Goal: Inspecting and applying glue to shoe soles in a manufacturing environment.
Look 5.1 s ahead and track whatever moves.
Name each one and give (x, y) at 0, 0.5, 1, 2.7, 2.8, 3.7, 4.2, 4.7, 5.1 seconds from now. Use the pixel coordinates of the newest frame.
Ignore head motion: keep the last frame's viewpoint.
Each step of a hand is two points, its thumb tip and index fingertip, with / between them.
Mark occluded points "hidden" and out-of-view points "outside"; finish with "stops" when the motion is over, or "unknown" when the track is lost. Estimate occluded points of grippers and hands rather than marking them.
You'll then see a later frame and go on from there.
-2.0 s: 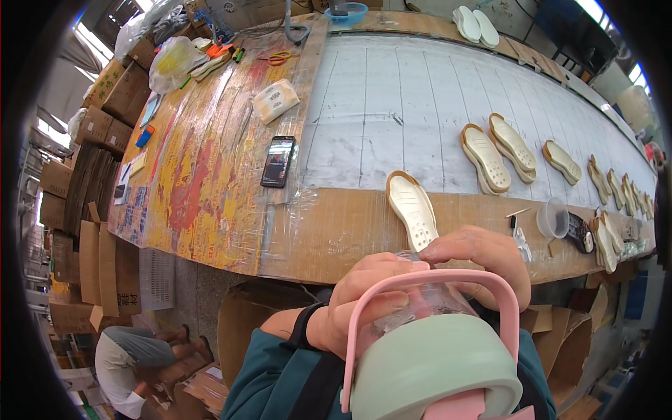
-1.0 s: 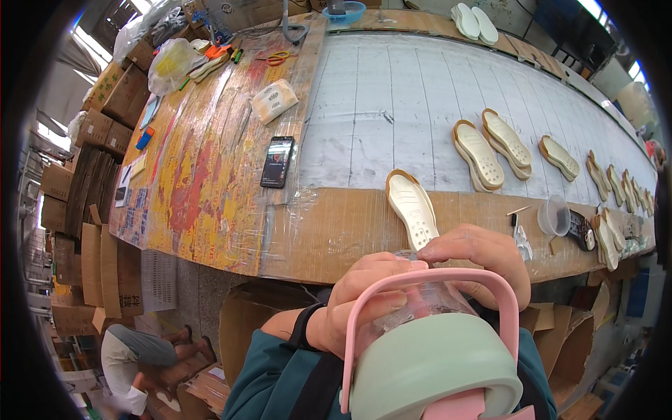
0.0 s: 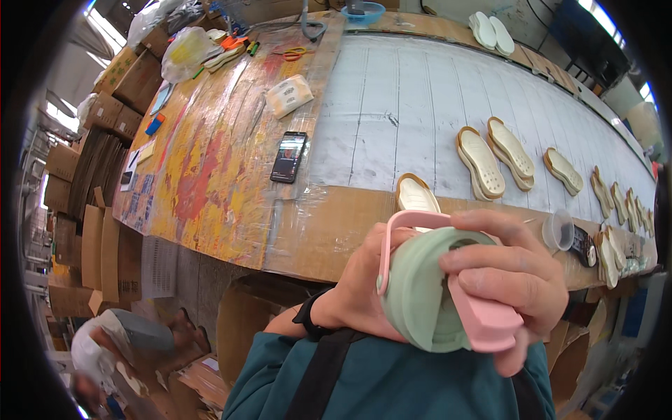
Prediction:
clear water bottle with green and pink lid: (433, 286) (370, 236) (265, 166) (259, 125) stops
pair of cream and tan shoe soles: (418, 197) (418, 197) (418, 197) (418, 197) (418, 197) (418, 197) (423, 225) (419, 219) (424, 221)
pair of cream and tan shoe soles: (480, 164) (480, 164) (480, 164) (480, 164) (480, 164) (480, 164) (483, 166) (454, 157) (440, 154)
left hand: (435, 320)/(424, 244) (399, 284)/(374, 194) (288, 182)/(258, 156) (319, 217)/(306, 201) (322, 219)/(311, 202) (384, 259)/(380, 247) (396, 247)/(391, 232) (393, 248)/(383, 230) (400, 242)/(388, 224)
right hand: (508, 393)/(473, 274) (407, 338)/(394, 247) (356, 225)/(353, 186) outside outside (485, 230)/(477, 226) (461, 178)/(465, 170) (440, 173)/(447, 161) (430, 158)/(436, 142)

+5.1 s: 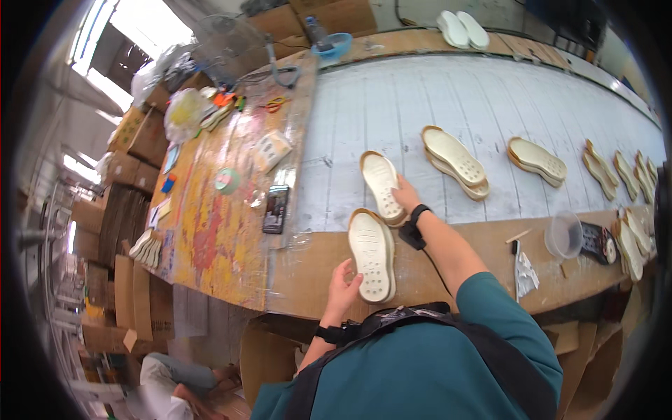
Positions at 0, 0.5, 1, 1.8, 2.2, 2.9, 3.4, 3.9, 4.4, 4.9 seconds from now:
pair of cream and tan shoe soles: (372, 255) (335, 235) (335, 235) (335, 235) (335, 235) (335, 235) (335, 235) (335, 235) hidden hidden
pair of cream and tan shoe soles: (382, 188) (393, 198) (391, 232) (329, 273) (323, 277) (359, 267) (364, 261) (363, 262) (351, 309) (351, 309)
pair of cream and tan shoe soles: (455, 163) (455, 163) (455, 163) (455, 163) (455, 163) (455, 163) (415, 171) (401, 176) (339, 227) (325, 265)
left hand: (361, 276)/(351, 260) (393, 268)/(366, 226) (407, 305)/(379, 251) (321, 252)/(338, 232) (319, 252)/(343, 233) (344, 260)/(354, 259) (360, 274)/(341, 257) (352, 259)/(342, 240) (351, 241)/(347, 216) (316, 234)/(336, 215)
right hand: (391, 187)/(395, 170) (417, 206)/(403, 197) (422, 238)/(407, 225) (363, 298)/(381, 237) (385, 307)/(380, 252) (412, 237)/(409, 226) (446, 178)/(450, 176) (421, 192)/(415, 190) (413, 237)/(395, 217) (363, 283)/(367, 230)

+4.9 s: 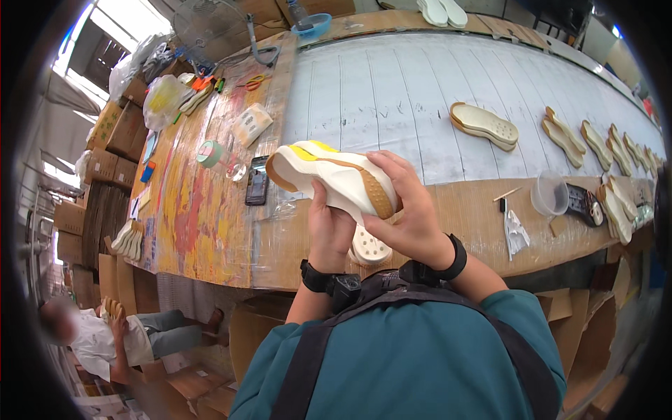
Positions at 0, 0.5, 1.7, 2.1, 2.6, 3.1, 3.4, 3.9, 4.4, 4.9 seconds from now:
pair of cream and tan shoe soles: hidden hidden (373, 226) (374, 196) (392, 194) (392, 211) (358, 223) (253, 339) hidden hidden
pair of cream and tan shoe soles: (370, 246) hidden (361, 222) (352, 218) (357, 236) (346, 230) (314, 254) (247, 366) hidden hidden
pair of cream and tan shoe soles: (334, 178) (323, 182) (346, 199) (333, 232) (319, 298) (273, 291) (227, 332) (222, 401) hidden hidden
left hand: (312, 180)/(332, 163) (288, 192)/(323, 156) (335, 216)/(347, 214) (301, 239)/(330, 221) (295, 245)/(318, 227) (281, 254)/(299, 240) (261, 283)/(275, 267) (248, 398)/(256, 382) (282, 362)/(284, 361) (347, 274)/(350, 271)
right hand: (367, 220)/(372, 157) (396, 243)/(380, 179) (370, 221)/(371, 212) (385, 203)/(374, 183) (412, 218)/(394, 184) (396, 185)/(371, 199) (348, 212)/(327, 220) (236, 334)/(238, 343) (348, 266)/(344, 271) (457, 191)/(452, 192)

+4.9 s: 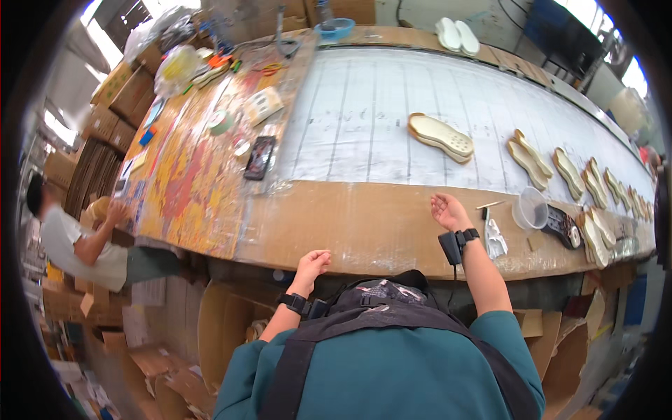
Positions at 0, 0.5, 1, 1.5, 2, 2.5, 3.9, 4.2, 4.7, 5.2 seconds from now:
pair of cream and tan shoe soles: (441, 138) (441, 138) (418, 139) (401, 144) (391, 148) (394, 154) (378, 162) (380, 171) (390, 175) (367, 180)
left hand: (326, 254)/(329, 252) (334, 237)/(336, 238) (363, 210)/(363, 209) (408, 184)/(374, 138) (364, 151)/(356, 135) (362, 158)/(357, 142) (333, 159)/(359, 142) (336, 160)/(361, 150) (344, 164)/(370, 151) (335, 166)/(367, 150)
right hand: (439, 193)/(434, 194) (474, 149)/(479, 154) (430, 159)/(419, 160) (428, 187)/(405, 185) (429, 191)/(410, 182) (436, 197)/(425, 180) (413, 214)/(430, 156) (420, 211)/(427, 156) (430, 185)/(416, 152) (430, 234)/(421, 221)

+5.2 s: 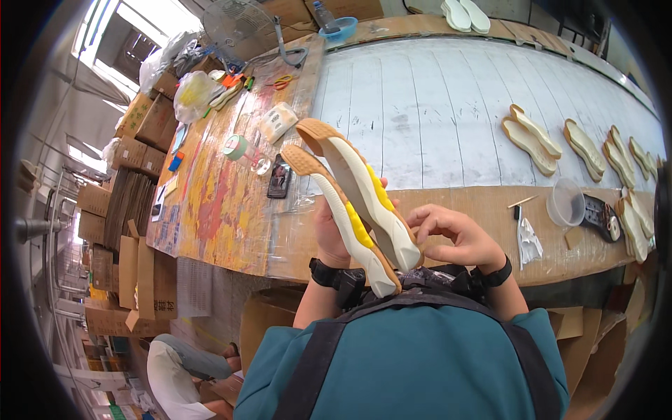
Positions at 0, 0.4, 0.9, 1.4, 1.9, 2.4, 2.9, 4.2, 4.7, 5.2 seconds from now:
pair of cream and tan shoe soles: (352, 205) (370, 210) (369, 228) (362, 239) (367, 233) (373, 258) stops
pair of cream and tan shoe soles: (530, 140) (530, 140) (530, 140) (516, 145) (518, 139) (389, 141) (370, 171) (380, 195) (354, 174) (395, 172)
left hand: (326, 189)/(358, 167) (346, 191)/(377, 182) (353, 220)/(359, 220) (343, 237)/(339, 237) (353, 230)/(349, 229) (359, 178)/(366, 175) (343, 181)/(354, 168) (348, 182)/(367, 171) (332, 179)/(355, 156) (368, 182)/(356, 151)
right hand: (432, 250)/(420, 238) (419, 248)/(411, 233) (458, 177)/(451, 175) (547, 154)/(542, 163) (540, 159)/(547, 163) (434, 169)/(428, 154) (390, 213)/(399, 158) (420, 229)/(412, 174) (409, 253)/(406, 184) (441, 193)/(435, 166)

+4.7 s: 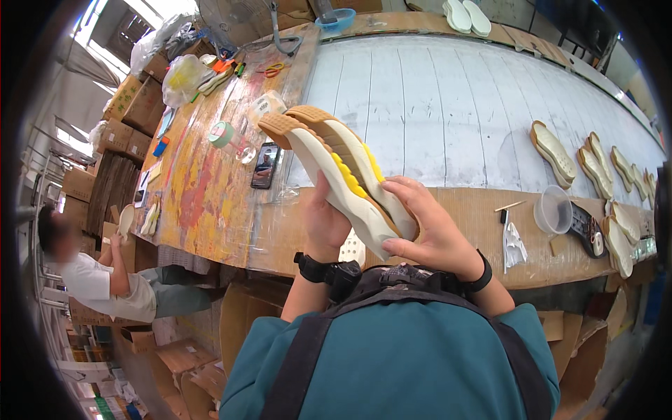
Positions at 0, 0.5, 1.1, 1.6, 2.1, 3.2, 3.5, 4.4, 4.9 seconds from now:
pair of cream and tan shoe soles: (353, 250) (353, 250) (353, 250) (353, 250) (353, 250) (353, 250) (353, 250) (305, 260) hidden
pair of cream and tan shoe soles: (341, 178) (385, 172) (400, 183) (364, 195) (356, 198) (342, 195) (351, 228) (285, 270) (256, 360)
left hand: (317, 174)/(340, 152) (351, 179)/(341, 147) (382, 193)/(368, 154) (355, 187)/(370, 175) (344, 189)/(358, 178) (324, 191)/(327, 178) (342, 225)/(341, 221) (291, 276)/(291, 263) (256, 331)/(261, 330)
right hand: (388, 248)/(388, 183) (421, 192)/(417, 166) (424, 186)/(403, 183) (411, 187)/(392, 163) (398, 220)/(388, 178) (388, 217)/(390, 183) (384, 239)/(383, 231) (347, 247)/(336, 241) (442, 202)/(439, 203)

